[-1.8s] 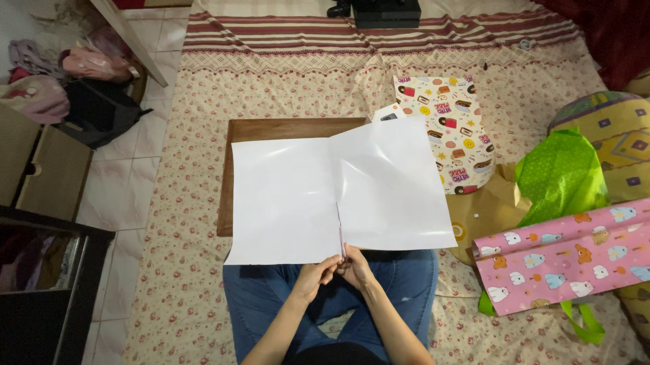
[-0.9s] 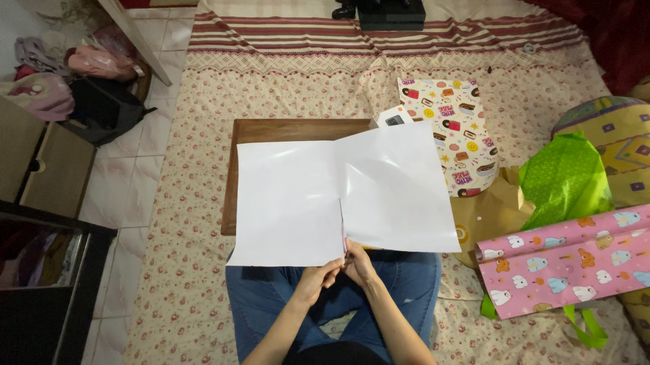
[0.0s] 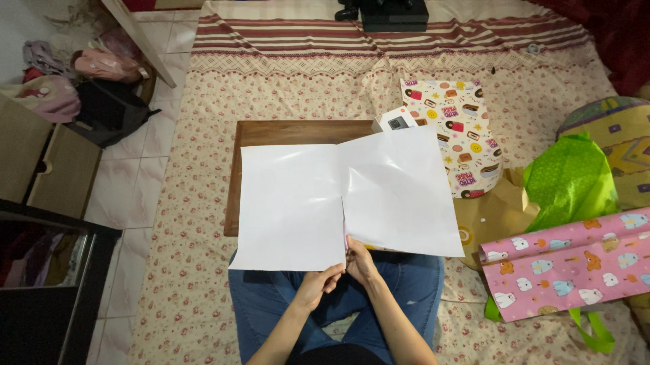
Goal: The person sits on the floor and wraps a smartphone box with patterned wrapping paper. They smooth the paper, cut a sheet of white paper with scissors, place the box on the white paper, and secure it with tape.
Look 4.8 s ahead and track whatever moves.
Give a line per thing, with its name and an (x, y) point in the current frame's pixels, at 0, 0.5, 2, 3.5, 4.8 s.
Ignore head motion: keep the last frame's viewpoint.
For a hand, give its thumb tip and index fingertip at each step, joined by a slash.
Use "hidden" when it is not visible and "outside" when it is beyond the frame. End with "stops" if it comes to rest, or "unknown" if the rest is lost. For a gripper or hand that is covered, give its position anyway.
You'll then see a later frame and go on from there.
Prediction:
white-backed patterned wrapping paper sheet: (292, 209) (293, 211) (295, 215) (295, 226) (314, 232)
white-backed wrapping paper offcut: (399, 194) (400, 196) (405, 202) stops
lilac-handled scissors: (346, 237) (346, 233) (348, 222) (347, 223) (360, 226)
left hand: (340, 264)/(341, 267) (342, 268)/(341, 275) (343, 273)/(344, 281) (341, 330)/(350, 338) (336, 170)/(342, 163)
right hand: (351, 236)/(344, 247) (350, 231)/(344, 242) (351, 225)/(343, 232) (350, 221)/(350, 236) (363, 230)/(358, 237)

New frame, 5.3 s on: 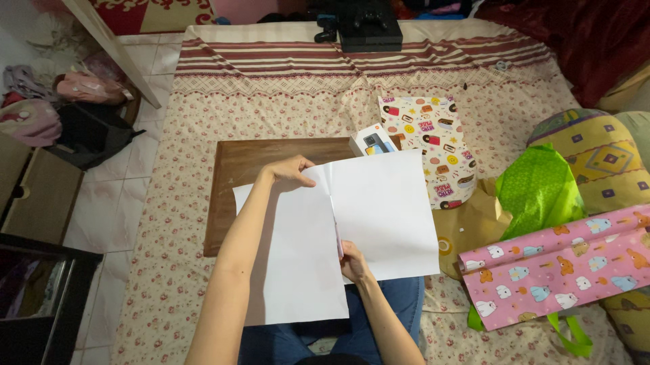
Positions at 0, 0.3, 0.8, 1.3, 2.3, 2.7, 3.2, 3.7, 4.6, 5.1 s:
white-backed patterned wrapping paper sheet: (295, 248) (297, 251) (296, 252) (295, 250) (290, 249) (289, 250) (290, 251) (290, 251) (287, 252) (272, 220)
white-backed wrapping paper offcut: (384, 217) (385, 220) (384, 220) (382, 220) (385, 224) (385, 226) (385, 225) (385, 224) (385, 227) (392, 236)
lilac-handled scissors: (339, 241) (340, 241) (339, 239) (338, 239) (336, 233) (335, 228) (335, 224) (334, 219) (331, 215) (394, 216)
left hand: (313, 186)/(320, 179) (314, 189)/(321, 182) (313, 190)/(322, 182) (314, 188)/(322, 180) (318, 189)/(327, 181) (318, 189)/(327, 181) (318, 189)/(327, 181) (317, 190)/(327, 179) (315, 191)/(325, 175) (305, 190)/(301, 164)
right hand: (342, 244)/(343, 255) (341, 243)/(342, 253) (341, 241)/(343, 252) (343, 242)/(344, 252) (340, 234)/(342, 247) (339, 227)/(341, 243) (341, 224)/(340, 240) (340, 219)/(341, 236) (333, 218)/(336, 231) (383, 226)/(380, 230)

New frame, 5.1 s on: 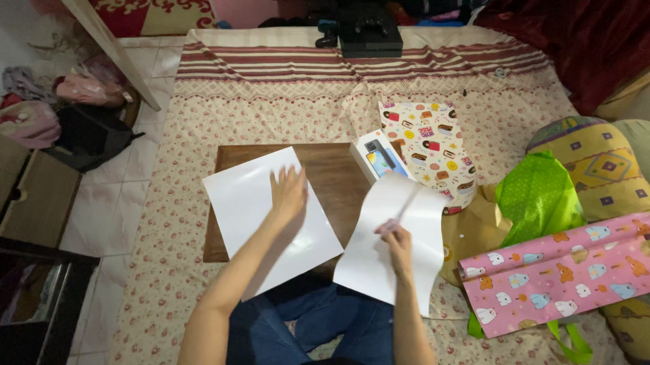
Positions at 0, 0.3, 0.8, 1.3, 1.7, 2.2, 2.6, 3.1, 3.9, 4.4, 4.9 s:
white-backed patterned wrapping paper sheet: (272, 222) (271, 211) (287, 208) (294, 210) (298, 207) (296, 207) (293, 206) (286, 207) (279, 210) (281, 211) (281, 196)
white-backed wrapping paper offcut: (392, 239) (395, 245) (419, 253) (505, 189) (450, 186) (435, 196) stops
lilac-handled scissors: (394, 220) (451, 237) (493, 264) (597, 185) (499, 190) (462, 200) (380, 212) (373, 218) stops
white smartphone box: (381, 159) (381, 159) (381, 159) (381, 159) (381, 159) (381, 159) (381, 159) (381, 159) (352, 159) (276, 214) (278, 213)
left hand: (305, 193)/(302, 166) (315, 222)/(313, 192) (320, 232)/(332, 202) (320, 234)/(338, 207) (326, 232)/(340, 207) (327, 231)/(338, 206) (322, 232)/(319, 207) (318, 230)/(311, 206) (270, 281)/(272, 247) (264, 274)/(273, 248) (264, 238)/(265, 235)
right hand: (384, 229)/(380, 234) (433, 241)/(443, 237) (465, 271)/(471, 278) (552, 175)/(561, 185) (481, 194)/(483, 200) (446, 211)/(446, 211) (378, 230)/(386, 227) (374, 225)/(385, 221) (351, 191)/(367, 156) (300, 233)/(283, 197) (300, 227)/(292, 216)

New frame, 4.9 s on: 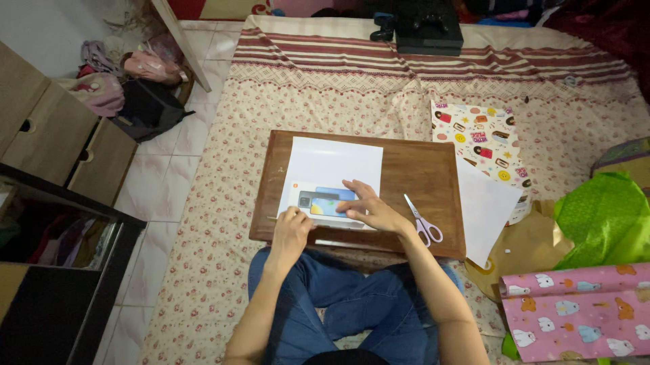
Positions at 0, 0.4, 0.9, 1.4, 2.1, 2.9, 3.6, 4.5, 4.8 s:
white-backed patterned wrapping paper sheet: (331, 188) (333, 186) (331, 188) (329, 188) (322, 202) (326, 201) (327, 193) (346, 196) (348, 199)
white smartphone box: (325, 204) (325, 199) (325, 199) (325, 199) (325, 199) (323, 199) (322, 199) (321, 190) (323, 191)
left hand: (309, 227)/(310, 224) (314, 204)/(312, 202) (316, 211)/(317, 205) (329, 227)/(319, 210) (327, 219)/(318, 203) (324, 220)/(293, 204) (321, 220)/(313, 209) (310, 180)/(295, 159) (335, 211)/(311, 183)
right hand: (345, 221)/(338, 209) (354, 218)/(358, 213) (354, 202)/(356, 191) (344, 155)/(348, 138) (344, 197)/(340, 195) (343, 220)/(334, 211) (368, 156)/(363, 146) (342, 222)/(348, 216) (340, 231)/(347, 209)

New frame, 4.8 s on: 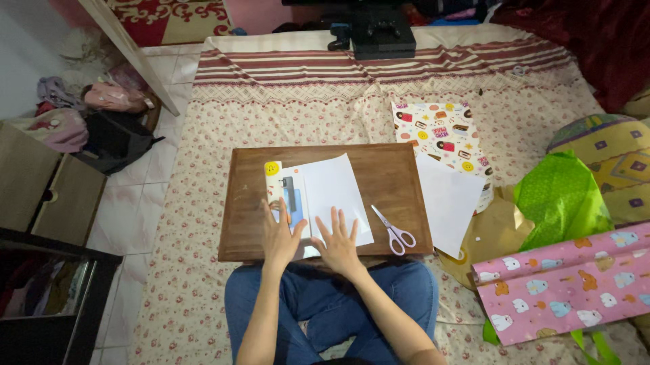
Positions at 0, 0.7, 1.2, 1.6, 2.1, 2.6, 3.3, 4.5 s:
yellow tape roll: (460, 255) hidden hidden (439, 264) (367, 251) (350, 262) (345, 270) (338, 273)
left hand: (305, 221)/(278, 195) (292, 215)/(275, 193) (290, 222)/(266, 200) (341, 242)/(333, 215) (361, 258)/(358, 247) (344, 264)/(348, 254) (341, 268)/(345, 259) (334, 264)/(340, 255)
right hand: (313, 240)/(318, 217) (470, 254)/(473, 248) (454, 257)/(464, 245) (453, 275)/(462, 262) (378, 261)/(377, 240) (363, 274)/(352, 254) (352, 287)/(354, 268) (343, 285)/(343, 261)

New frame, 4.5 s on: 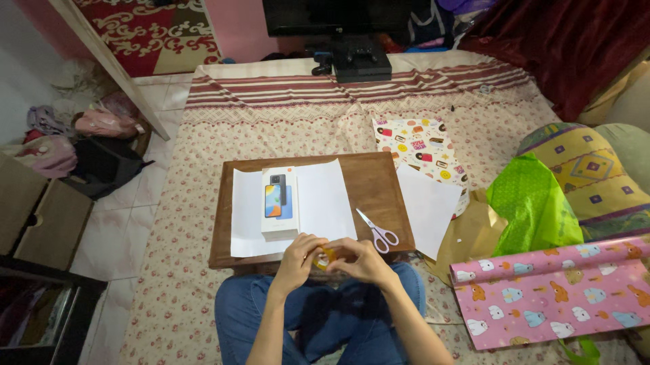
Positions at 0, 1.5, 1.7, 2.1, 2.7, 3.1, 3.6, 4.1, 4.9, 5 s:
lilac-handled scissors: (377, 231) (377, 231) (377, 231) (377, 231) (377, 231) (377, 231) (376, 228) (380, 232) (363, 240) (361, 240)
yellow tape roll: (324, 259) (324, 237) (324, 237) (323, 235) (324, 242) (328, 243) (328, 243) (332, 240) (332, 245) (332, 245)
left hand: (320, 250)/(325, 241) (314, 242)/(314, 228) (315, 242)/(312, 234) (309, 238)/(307, 238) (308, 235)/(311, 237) (322, 233)/(318, 231) (327, 228)/(323, 225) (333, 232)/(334, 227) (328, 241)/(338, 230) (330, 241)/(339, 231)
right hand: (329, 267)/(328, 246) (330, 248)/(332, 238) (328, 249)/(330, 240) (327, 249)/(326, 241) (322, 250)/(325, 236) (323, 246)/(331, 236) (381, 243)/(387, 232) (383, 245)/(389, 237) (380, 250)/(376, 246) (378, 248)/(374, 244)

